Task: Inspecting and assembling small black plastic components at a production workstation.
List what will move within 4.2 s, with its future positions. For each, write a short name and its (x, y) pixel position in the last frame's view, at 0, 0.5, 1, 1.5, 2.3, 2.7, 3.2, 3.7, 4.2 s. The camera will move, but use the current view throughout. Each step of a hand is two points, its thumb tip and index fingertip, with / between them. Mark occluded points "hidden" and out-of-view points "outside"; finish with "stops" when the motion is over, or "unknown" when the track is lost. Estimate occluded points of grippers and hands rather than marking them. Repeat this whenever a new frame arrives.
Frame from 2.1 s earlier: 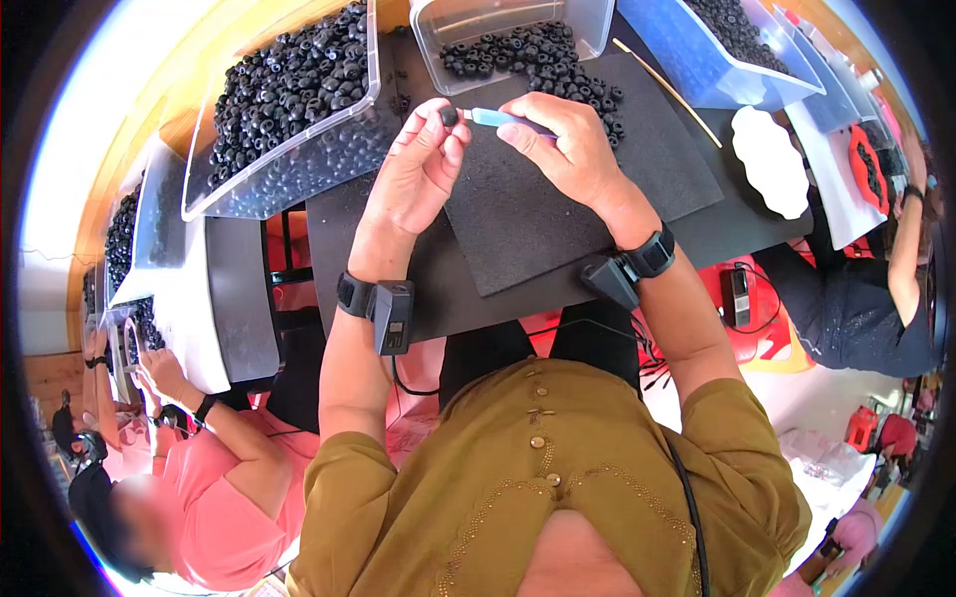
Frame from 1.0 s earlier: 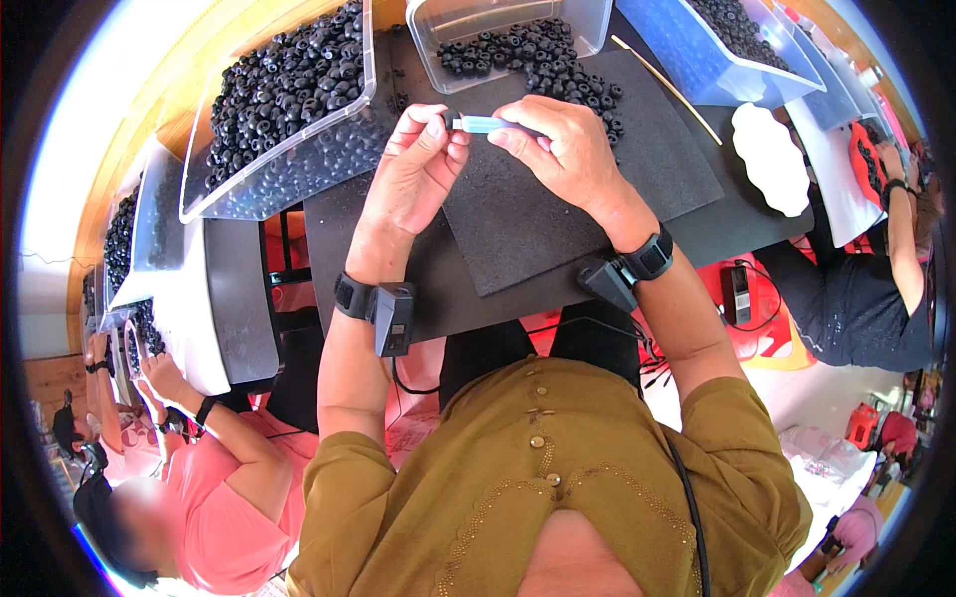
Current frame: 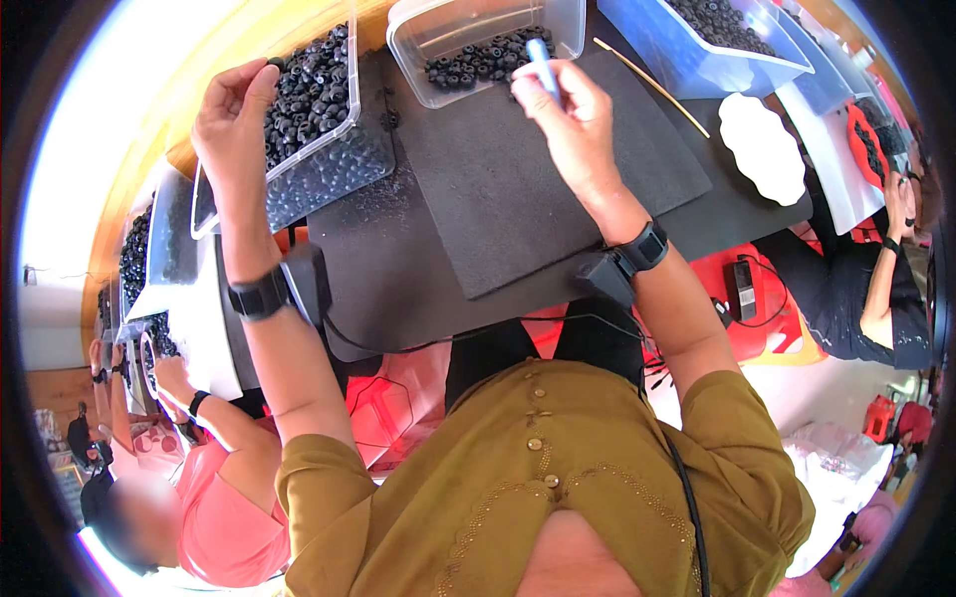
blue utility knife: (545, 72) (580, 58) (523, 80) (474, 142) (472, 147) (472, 146) (497, 106) (482, 125) (584, 56)
small black plastic cap: hidden hidden (456, 108) (424, 136) (428, 141) (429, 142) (467, 184) (459, 154) hidden
left hand: (268, 65)/(262, 57) (517, 100)/(514, 82) (441, 112)/(451, 95) (408, 146)/(415, 125) (410, 148)/(414, 131) (413, 148)/(415, 138) (453, 188)/(451, 179) (450, 159)/(448, 148) (340, 60)/(334, 44)
right hand: (514, 82)/(517, 83) (554, 59)/(550, 64) (507, 92)/(508, 91) (469, 152)/(476, 137) (468, 157)/(476, 139) (469, 157)/(479, 141) (491, 112)/(505, 113) (457, 154)/(463, 143) (557, 61)/(549, 65)

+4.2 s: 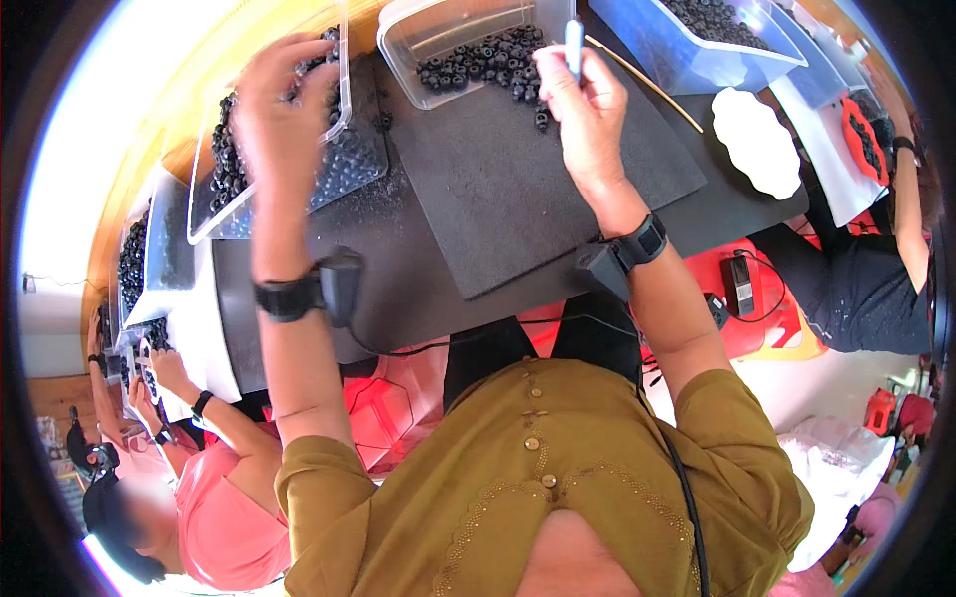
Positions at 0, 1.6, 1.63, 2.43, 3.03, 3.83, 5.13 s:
blue utility knife: (574, 54) (462, 146) (462, 146) (493, 89) (474, 128) (571, 56) (472, 130)
small black plastic cap: hidden (414, 144) (414, 144) (463, 193) (387, 117) hidden hidden
left hand: (328, 64)/(322, 48) (400, 149)/(403, 133) (400, 150)/(403, 134) (432, 183)/(437, 173) (371, 123)/(371, 111) (525, 110)/(532, 94) (399, 145)/(410, 121)
right hand: (546, 59)/(538, 64) (456, 158)/(466, 145) (456, 159)/(466, 145) (484, 104)/(494, 110) (452, 157)/(459, 137) (548, 56)/(542, 61) (462, 139)/(473, 132)

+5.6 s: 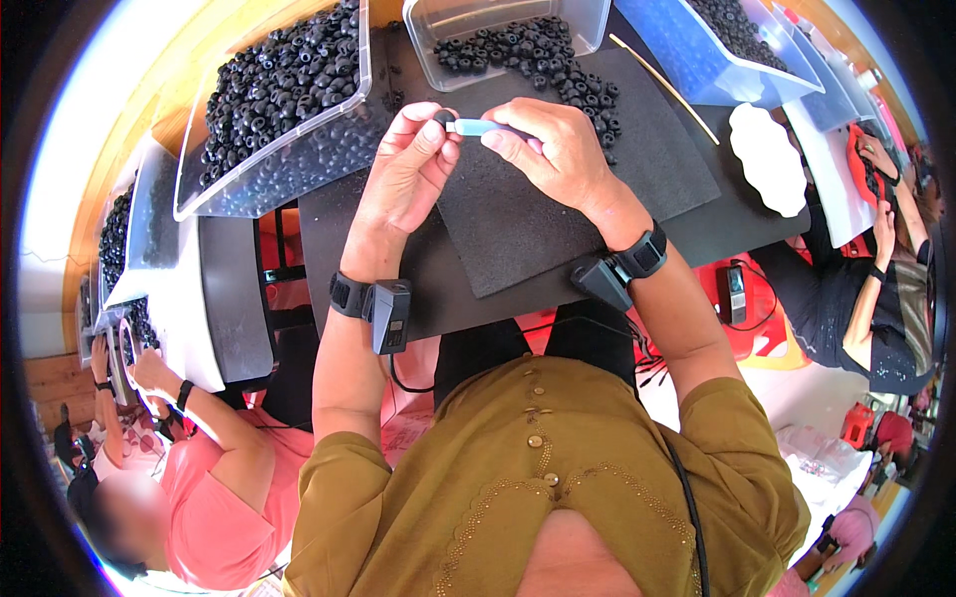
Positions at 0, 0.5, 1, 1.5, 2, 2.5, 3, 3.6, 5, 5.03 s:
blue utility knife: (493, 130) (491, 128) (508, 83) (579, 63) (595, 60) (517, 106) (487, 134) stops
small black plastic cap: (442, 119) (442, 119) (460, 121) (294, 34) hidden hidden hidden hidden hidden hidden
left hand: (429, 126)/(433, 108) (429, 127)/(432, 113) (452, 128)/(458, 119) (308, 39)/(301, 26) (537, 117)/(540, 99) (426, 128)/(431, 109) (421, 136)/(427, 109) (427, 136)/(436, 115) (420, 135)/(428, 115) (420, 136)/(428, 115)
right hand: (486, 140)/(491, 126) (485, 139)/(490, 122) (505, 95)/(499, 102) (544, 72)/(544, 72) (568, 60)/(568, 60) (502, 110)/(504, 103) (483, 145)/(491, 131) stops

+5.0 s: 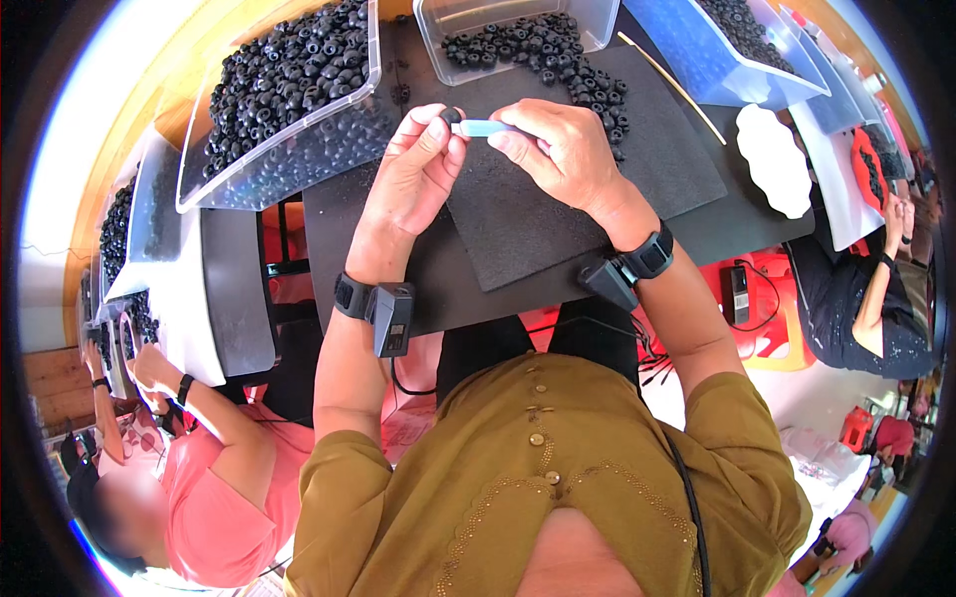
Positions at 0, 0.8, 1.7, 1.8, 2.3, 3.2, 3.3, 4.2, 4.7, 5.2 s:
blue utility knife: (497, 130) (498, 127) (505, 113) (509, 112) (626, 54) (575, 74) (553, 85) (506, 123) (500, 126) (498, 127)
small black plastic cap: (450, 116) (451, 120) (481, 130) (477, 126) hidden hidden hidden hidden hidden hidden
small black plastic cap: hidden hidden hidden hidden hidden (489, 110) (484, 119) (449, 114) stops
left hand: (429, 129)/(437, 108) (437, 126)/(436, 117) (467, 137)/(465, 125) (457, 129)/(455, 116) (471, 82)/(477, 67) (472, 106)/(493, 91) (465, 118)/(481, 98) (433, 122)/(441, 97) (435, 124)/(440, 102) (434, 123)/(439, 112)
right hand: (493, 139)/(500, 127) (495, 135)/(502, 125) (482, 144)/(495, 130) (484, 140)/(497, 123) (595, 51)/(593, 50) (549, 72)/(557, 68) (531, 87)/(539, 77) (498, 134)/(508, 122) stops

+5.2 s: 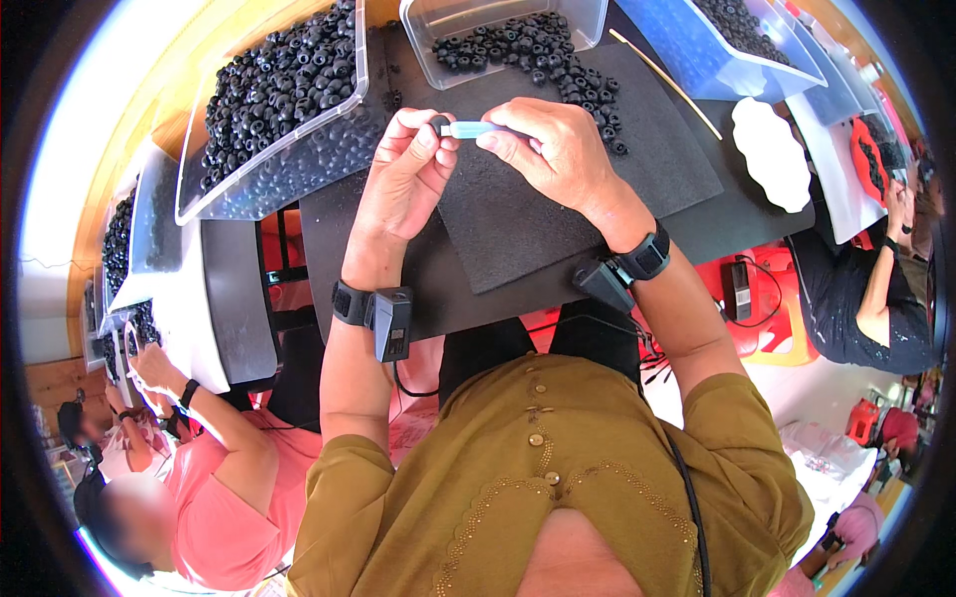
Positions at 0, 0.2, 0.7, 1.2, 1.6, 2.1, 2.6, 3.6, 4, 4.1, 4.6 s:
blue utility knife: (487, 131) (483, 113) (495, 104) (521, 95) (573, 68) (585, 63) (555, 75) (490, 131) (488, 132) (486, 132) (519, 97)
small black plastic cap: (439, 125) (446, 133) (472, 133) hidden hidden hidden hidden hidden hidden hidden hidden
small black plastic cap: hidden hidden hidden hidden hidden hidden (461, 112) (442, 125) (439, 128) (435, 128) (449, 125)
left hand: (423, 130)/(427, 119) (439, 147)/(443, 135) (456, 137)/(460, 124) (302, 50)/(296, 42) (480, 102)/(492, 83) (542, 125)/(550, 110) (452, 116)/(469, 94) (428, 132)/(433, 116) (424, 134)/(429, 122) (433, 140)/(435, 132) (432, 131)/(440, 110)
right hand: (485, 141)/(491, 125) (492, 115)/(505, 109) (486, 112)/(483, 125) (492, 111)/(495, 108) (545, 69)/(550, 68) (559, 58)/(567, 58) (531, 75)/(540, 73) (482, 144)/(494, 134) (479, 143)/(492, 135) (482, 130)/(495, 127) (498, 109)/(510, 106)

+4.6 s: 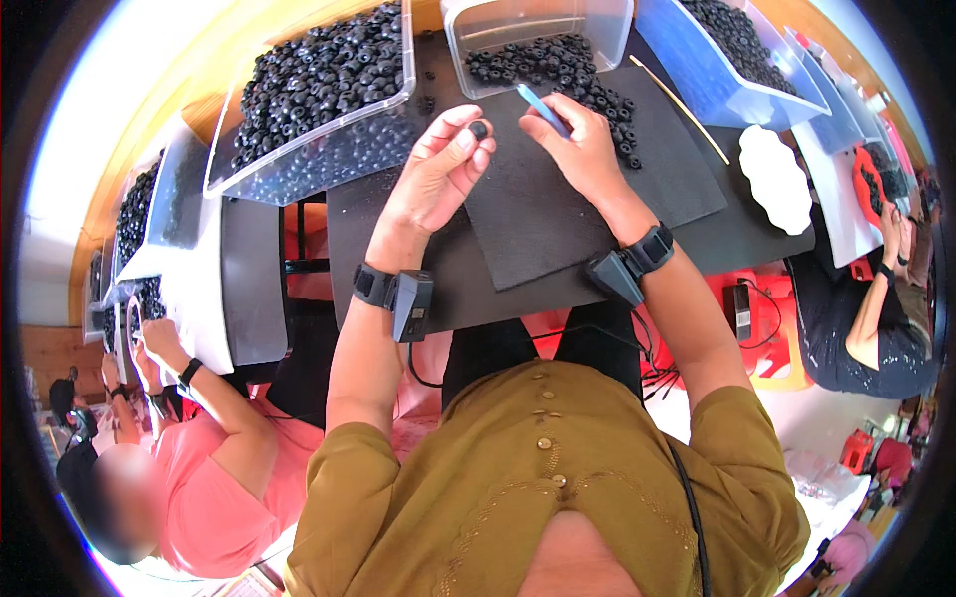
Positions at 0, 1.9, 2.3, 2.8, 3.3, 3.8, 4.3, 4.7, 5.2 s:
blue utility knife: (542, 110) (575, 85) (586, 85) (581, 85) (568, 86) (560, 90) (559, 90) (569, 98) (631, 89)
small clear plastic tub of black parts: (536, 40) (536, 40) (536, 40) (538, 23) (525, 24) (518, 23) (529, 21) (544, 29) (569, 57)
left hand: (462, 134)/(471, 115) (528, 64)/(537, 41) (563, 61)/(552, 37) (530, 11)/outside (508, 0)/outside outside outside outside (499, 12)/(507, 13)
right hand: (523, 120)/(534, 118) (566, 100)/(552, 110) (578, 99)/(561, 107) (573, 96)/(558, 108) (562, 96)/(552, 114) (553, 99)/(547, 113) (552, 100)/(547, 111) (559, 100)/(558, 104) (608, 80)/(607, 87)

